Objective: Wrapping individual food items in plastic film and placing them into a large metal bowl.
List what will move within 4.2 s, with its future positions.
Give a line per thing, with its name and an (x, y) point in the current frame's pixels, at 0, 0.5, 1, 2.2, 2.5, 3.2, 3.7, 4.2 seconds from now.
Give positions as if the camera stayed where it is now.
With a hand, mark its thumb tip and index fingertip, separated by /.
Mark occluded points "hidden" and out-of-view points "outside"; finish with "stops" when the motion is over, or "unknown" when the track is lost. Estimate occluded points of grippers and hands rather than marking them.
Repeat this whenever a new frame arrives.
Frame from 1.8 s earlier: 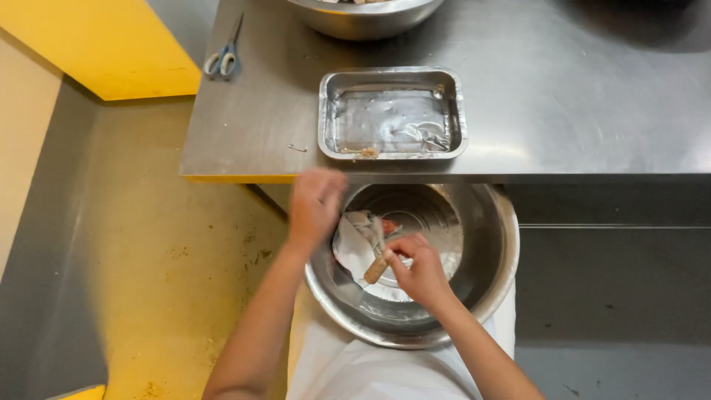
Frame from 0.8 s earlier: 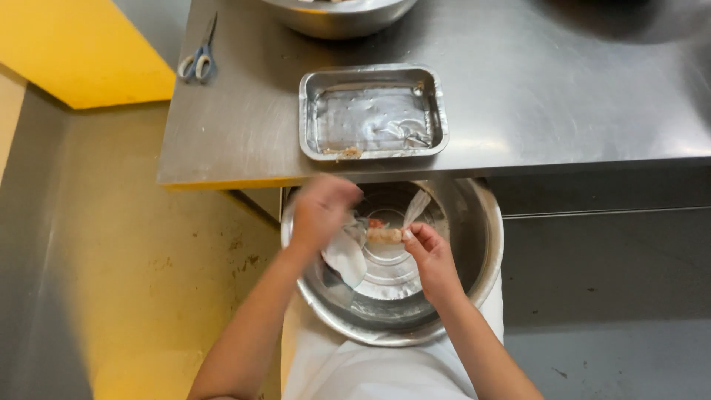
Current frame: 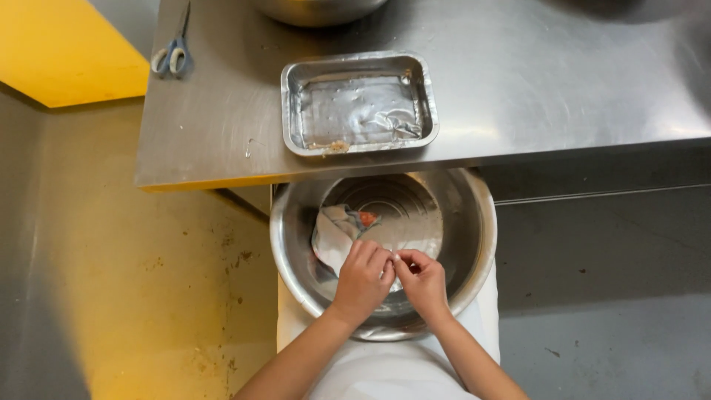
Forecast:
white patterned cloth: (336, 233) (336, 233) (336, 233) (395, 250) (359, 270) (358, 232) stops
plastic-wrapped food roll: (388, 260) (379, 276) (401, 277) (393, 266) (362, 285) hidden hidden hidden
left hand: (388, 261)/(389, 260) (382, 273)/(386, 265) (400, 247)/(399, 242) (401, 253)/(400, 274) (386, 230)/(391, 239) (243, 62)/(223, 38) (230, 85)/(220, 75) (230, 83)/(221, 75)
right hand: (394, 259)/(392, 256) (387, 273)/(391, 265) (397, 252)/(391, 252) (406, 264)/(402, 277) (406, 271)/(401, 278) (603, 50)/(600, 44) outside outside

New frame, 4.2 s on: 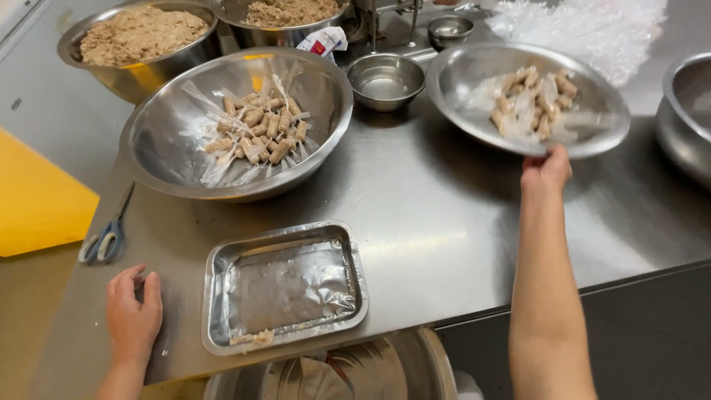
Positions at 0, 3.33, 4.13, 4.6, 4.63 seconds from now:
white patterned cloth: (322, 380) outside outside outside outside
shallow steel bowl: (527, 98) (563, 139) hidden hidden hidden
plastic-wrapped food roll: hidden hidden (359, 346) outside outside
left hand: (151, 278)/(144, 269) outside outside outside outside
right hand: (546, 149)/(554, 150) (583, 156)/(594, 156) (355, 347)/(363, 339) outside outside

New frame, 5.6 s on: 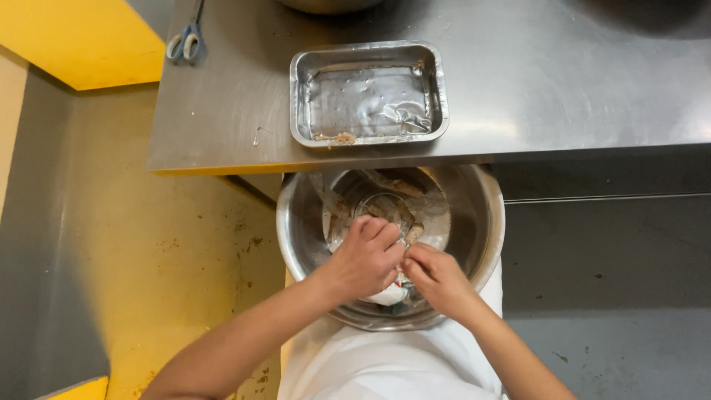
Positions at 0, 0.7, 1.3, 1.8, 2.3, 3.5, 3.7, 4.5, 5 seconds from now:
white patterned cloth: (388, 292) (388, 292) (388, 292) (388, 292) (388, 292) (395, 304) (386, 290) (348, 242) (348, 242)
plastic-wrapped food roll: (402, 260) (430, 244) (400, 250) (382, 266) (387, 269) (404, 286) (402, 282) (397, 264) hidden
left hand: (396, 264)/(392, 256) (343, 212)/(336, 173) (406, 245)/(404, 246) (378, 255)/(380, 247) (375, 271)/(375, 274) (399, 281)/(396, 274) (388, 271)/(390, 264) (395, 269)/(390, 235) (381, 224)/(380, 202)
right hand: (403, 262)/(406, 274) (424, 242)/(421, 244) (394, 245)/(392, 241) (386, 264)/(383, 264) (390, 265)/(393, 256) (412, 290)/(400, 286) (403, 285)/(391, 282) (412, 247)/(399, 246) (415, 210)/(411, 208)

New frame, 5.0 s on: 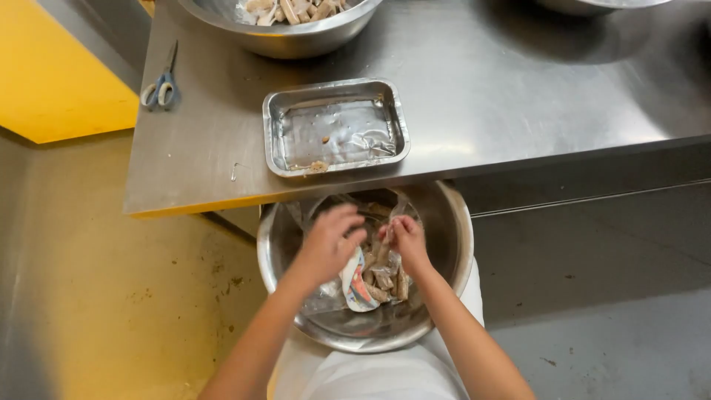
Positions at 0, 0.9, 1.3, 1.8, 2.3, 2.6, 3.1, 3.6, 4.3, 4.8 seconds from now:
plastic-wrapped food roll: (384, 251) (382, 293) (378, 283) (453, 263) (363, 261) (351, 287) (350, 281) (358, 252) (371, 271) (382, 273)
left hand: (362, 236)/(360, 216) (357, 267)/(370, 251) (370, 287)/(369, 279) (294, 168)/(307, 150) (356, 260)/(367, 267) (341, 256)/(350, 266) (248, 199)/(242, 170) (345, 237)/(349, 230) (237, 160)/(234, 151) (378, 270)/(382, 265)
right hand: (393, 226)/(390, 224) (371, 272)/(371, 284) (382, 283)/(388, 293) (454, 265)/(444, 275) (363, 249)/(361, 251) (358, 260)/(356, 261) (368, 259)/(364, 266) (374, 241)/(369, 240) (389, 257)/(382, 264) (385, 268)/(380, 270)

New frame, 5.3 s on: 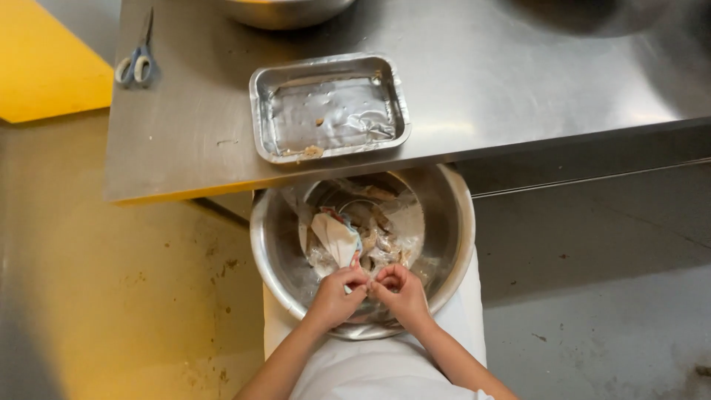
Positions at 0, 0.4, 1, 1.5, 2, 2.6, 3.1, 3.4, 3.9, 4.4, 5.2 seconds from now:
plastic-wrapped food roll: (368, 284) (374, 271) (370, 275) (371, 277) hidden hidden hidden hidden hidden hidden hidden
plastic-wrapped food roll: hidden hidden hidden hidden (404, 256) (372, 276) (384, 295) (375, 269) (437, 256) (378, 262) (365, 272)
left hand: (367, 288)/(369, 288) (376, 267)/(381, 264) (362, 244)/(365, 235) (367, 263)/(365, 239) (356, 215)/(361, 196) (375, 224)/(381, 224) (324, 210)/(326, 201) (372, 275)/(371, 262) (327, 173)/(325, 177) (339, 253)/(333, 229) (263, 177)/(260, 165)
right hand: (373, 287)/(379, 285) (380, 268)/(370, 266) (375, 259)/(367, 262) (384, 256)/(372, 250) (407, 237)/(408, 238) (372, 247)/(365, 250) (379, 268)/(375, 280) (374, 267)/(374, 275) (437, 257)/(431, 269) (374, 260)/(378, 265) (384, 262)/(381, 259)

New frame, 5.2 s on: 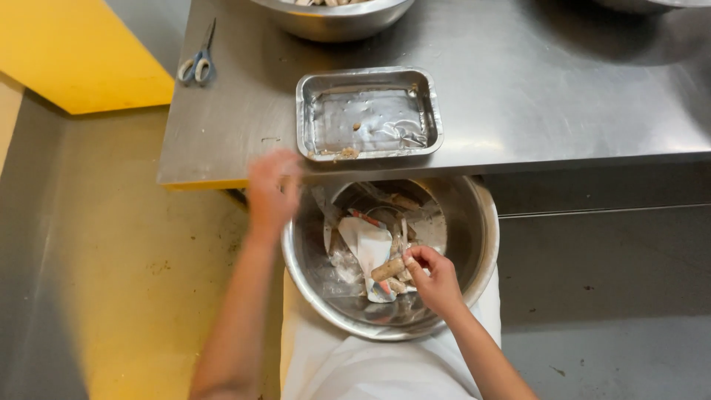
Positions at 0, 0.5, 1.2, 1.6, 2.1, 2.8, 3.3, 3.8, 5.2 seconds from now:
white patterned cloth: (368, 251) (368, 251) (368, 251) (368, 251) (368, 251) (368, 251) (368, 251) (397, 268) (335, 232)
plastic-wrapped food roll: (388, 270) (399, 257) (386, 256) (397, 257) (406, 262) (395, 286) (405, 296) (398, 271) hidden
left hand: (304, 170)/(302, 158) (266, 182)/(277, 172) (297, 162)/(308, 153) (345, 205)/(359, 200) (405, 269)/(412, 258) (395, 284)/(399, 283) (386, 245)/(394, 245) (402, 258)/(392, 266) (388, 208)/(394, 207)
right hand: (406, 262)/(404, 259) (418, 248)/(414, 252) (408, 245)/(406, 246) (416, 254)/(412, 256) (410, 264)/(405, 264) (400, 283)/(403, 285) (404, 273)/(396, 276) (406, 265)/(401, 273) (397, 217)/(391, 221)

